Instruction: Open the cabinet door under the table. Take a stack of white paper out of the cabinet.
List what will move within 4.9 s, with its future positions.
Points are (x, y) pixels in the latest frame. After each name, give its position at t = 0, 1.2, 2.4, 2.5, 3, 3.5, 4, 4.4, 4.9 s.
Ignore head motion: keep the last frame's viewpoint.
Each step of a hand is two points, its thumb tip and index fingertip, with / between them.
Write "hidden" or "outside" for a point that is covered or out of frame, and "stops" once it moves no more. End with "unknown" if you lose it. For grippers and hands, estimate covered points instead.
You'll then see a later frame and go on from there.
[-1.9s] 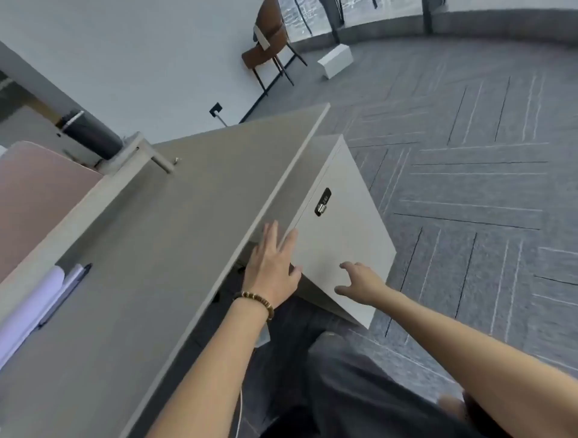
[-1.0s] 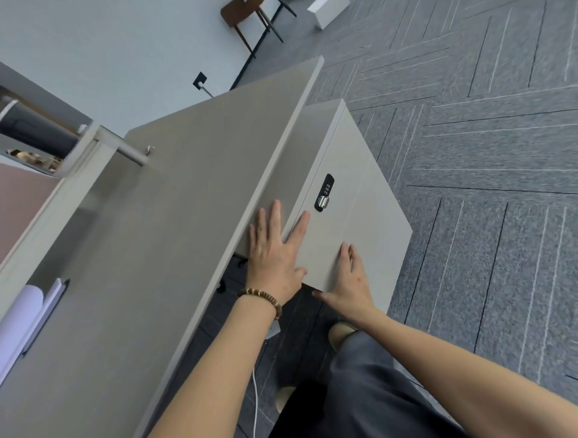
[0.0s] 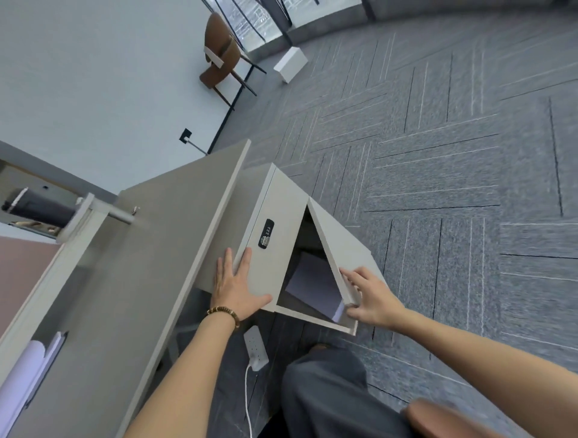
light gray cabinet door: (344, 255) (383, 219) (346, 223) stops
stack of white paper: (313, 284) (313, 284) (313, 284) (313, 284) (320, 279) (316, 277) (324, 280) (349, 287) (350, 287)
left hand: (271, 294)/(246, 245) (291, 276)/(267, 242) (336, 297)/(316, 293) (335, 296)/(316, 297) (339, 301)/(320, 313) (340, 295)/(322, 310) (352, 295)/(334, 309) (370, 316)/(361, 324) (355, 303)/(356, 310)
right hand: (348, 308)/(341, 271) (390, 206)/(404, 182) (340, 272)/(344, 259) (341, 275)/(346, 262) (345, 283)/(350, 268) (346, 271)/(351, 269) (353, 271)/(356, 271) (385, 284)/(383, 279) (366, 285)/(374, 282)

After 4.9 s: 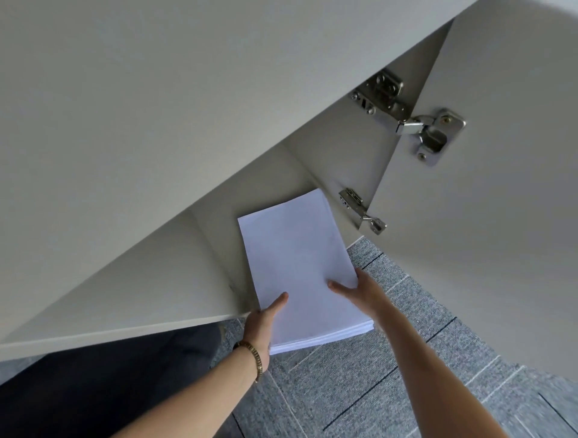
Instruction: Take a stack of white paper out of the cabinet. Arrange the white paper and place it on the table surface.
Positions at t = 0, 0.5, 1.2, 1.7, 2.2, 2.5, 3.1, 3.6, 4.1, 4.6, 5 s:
stack of white paper: (301, 269) (300, 304) hidden hidden hidden hidden hidden hidden hidden hidden hidden
left hand: (289, 295)/(281, 296) (273, 333)/(270, 316) unknown
right hand: (326, 283)/(338, 279) (325, 321)/(345, 300) unknown

